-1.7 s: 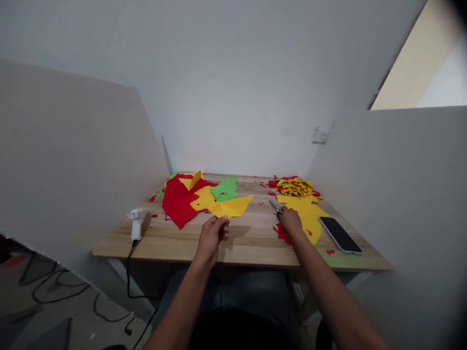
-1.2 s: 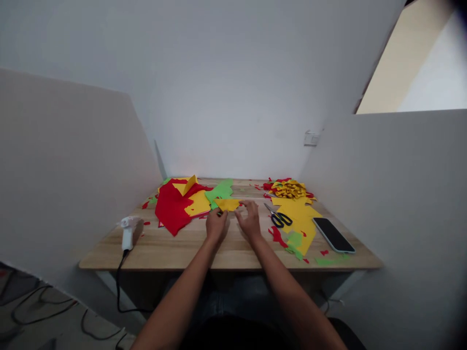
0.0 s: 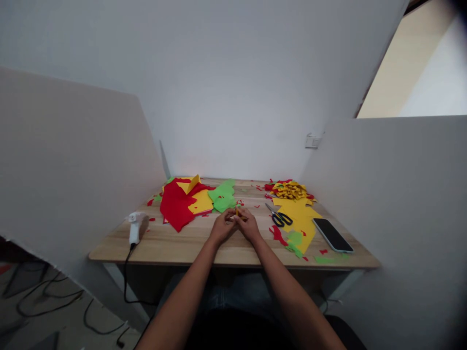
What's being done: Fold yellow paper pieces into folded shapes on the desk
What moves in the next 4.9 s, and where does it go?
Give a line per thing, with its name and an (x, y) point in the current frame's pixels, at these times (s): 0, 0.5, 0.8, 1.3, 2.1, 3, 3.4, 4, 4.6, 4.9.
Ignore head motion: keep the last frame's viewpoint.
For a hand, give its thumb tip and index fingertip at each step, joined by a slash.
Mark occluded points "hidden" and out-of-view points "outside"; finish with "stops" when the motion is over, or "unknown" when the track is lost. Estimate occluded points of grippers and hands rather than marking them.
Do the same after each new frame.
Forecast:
folded yellow paper piece: (236, 211) (234, 214) (229, 210) (223, 208) (238, 207) (232, 211) (230, 217) (234, 219) stops
left hand: (239, 218)/(238, 213) (234, 217)/(235, 213) (223, 212)/(225, 212) (222, 212)/(224, 212) (233, 210)/(228, 206) (230, 210)/(229, 209) (228, 210)/(224, 210) (231, 212)/(228, 211) (233, 213)/(231, 211) (229, 210)/(227, 208)
right hand: (235, 216)/(233, 207) (237, 215)/(233, 208) (240, 214)/(235, 212) (240, 212)/(233, 215) (234, 212)/(235, 214) (232, 217)/(231, 223) (234, 215)/(233, 211) (240, 214)/(243, 214) (244, 211)/(245, 210) (245, 210)/(246, 209)

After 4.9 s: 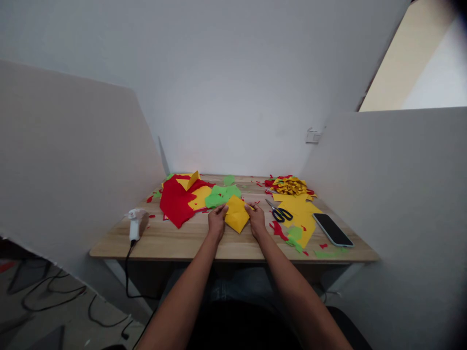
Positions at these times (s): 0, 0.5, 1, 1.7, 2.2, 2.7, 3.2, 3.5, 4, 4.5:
folded yellow paper piece: (236, 214) (241, 212) (241, 211) (240, 206) (239, 207) (241, 202) (236, 201) (234, 201) (237, 198) (234, 210)
left hand: (229, 207)/(227, 204) (233, 209)/(232, 210) (232, 208)/(230, 207) (237, 212)/(231, 208) (230, 210)/(226, 203) (229, 212)/(231, 211) (230, 208)/(225, 206) stops
right hand: (245, 206)/(246, 206) (252, 204)/(253, 204) (240, 210)/(242, 205) (246, 206)/(246, 203) (244, 208)/(245, 204) (236, 214)/(233, 211) (240, 211)/(237, 208) (239, 217)/(234, 210) (239, 211)/(237, 208) (239, 210)/(238, 210)

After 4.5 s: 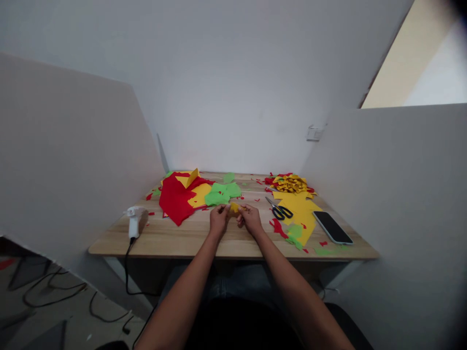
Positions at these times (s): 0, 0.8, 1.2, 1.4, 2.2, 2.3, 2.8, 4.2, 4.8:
folded yellow paper piece: (234, 208) (235, 194) (239, 195) (238, 194) (237, 196) (237, 197) (235, 196) (239, 199) (239, 199)
right hand: (239, 208)/(237, 208) (238, 210)/(236, 206) (243, 209)/(239, 206) (239, 210)/(238, 207) (240, 209)/(248, 195) (240, 209)/(248, 195) (238, 209)/(238, 214) stops

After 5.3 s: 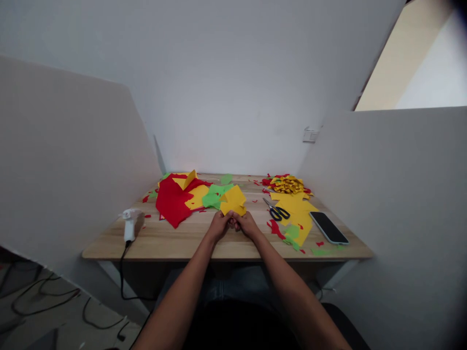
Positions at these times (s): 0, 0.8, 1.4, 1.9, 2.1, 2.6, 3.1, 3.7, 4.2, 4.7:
folded yellow paper piece: (233, 201) (232, 199) (232, 200) (233, 201) (229, 210) (234, 222) (235, 223) (232, 226) (234, 224) (232, 234)
left hand: (234, 211)/(234, 221) (234, 212)/(234, 222) (231, 210)/(234, 222) (233, 216)/(235, 208) (226, 208)/(229, 206) (229, 210)/(230, 209) (233, 215)/(232, 208) (230, 211)/(230, 215) (232, 212)/(230, 212) (224, 242)/(227, 243)
right hand: (234, 212)/(236, 224) (235, 210)/(236, 224) (234, 210)/(237, 224) (235, 210)/(237, 223) (240, 207)/(239, 216) (243, 206)/(239, 208) (235, 211)/(237, 211) (233, 215)/(231, 212) (236, 210)/(235, 211) (235, 244)/(231, 245)

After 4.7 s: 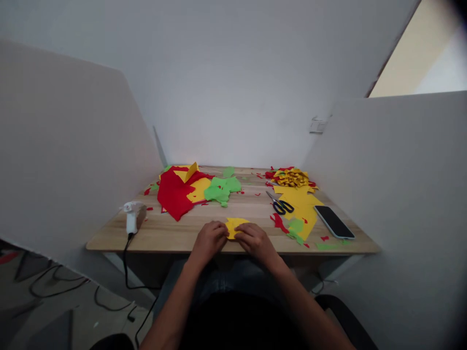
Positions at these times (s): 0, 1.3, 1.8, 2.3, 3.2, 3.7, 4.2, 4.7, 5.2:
folded yellow paper piece: (235, 227) (230, 228) (230, 216) (233, 209) (234, 213) stops
left hand: (226, 236)/(230, 237) (222, 245)/(226, 236) (227, 230)/(227, 222) (224, 223)/(227, 216) (225, 233)/(230, 224) (226, 234)/(230, 223) stops
right hand: (238, 238)/(234, 239) (232, 233)/(233, 233) (233, 222)/(232, 222) (232, 216)/(235, 220) (232, 212)/(235, 218) (231, 211)/(235, 218) (232, 212)/(233, 215) (237, 219)/(231, 214) (237, 225)/(231, 219)

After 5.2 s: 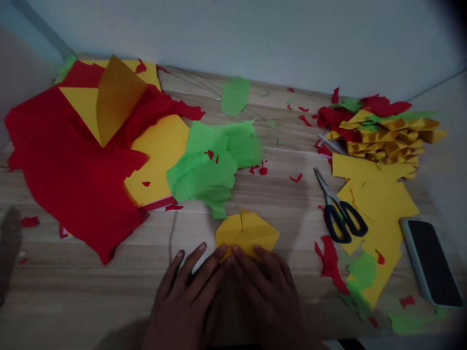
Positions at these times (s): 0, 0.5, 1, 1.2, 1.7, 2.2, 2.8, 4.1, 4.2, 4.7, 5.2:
folded yellow paper piece: (246, 234) (247, 233) (247, 236) (250, 246) (245, 257) (241, 247) (247, 253) (246, 257) (246, 257) (248, 258) (250, 259)
left hand: (227, 293)/(233, 262) (224, 291)/(230, 260) (227, 290)/(233, 261) (226, 284)/(235, 262) (222, 262)/(235, 253) (220, 264)/(240, 251) (222, 265)/(240, 252) (225, 261)/(239, 244) (225, 262)/(238, 245) (226, 266)/(239, 249) (229, 267)/(237, 251)
right hand: (247, 286)/(233, 263) (241, 290)/(230, 265) (257, 292)/(246, 268) (270, 268)/(259, 247) (239, 237)/(245, 232) (240, 239)/(241, 224) (248, 235)/(247, 229) (247, 242)/(236, 238) (249, 249)/(235, 242) (253, 253)/(234, 244) (258, 258)/(239, 241)

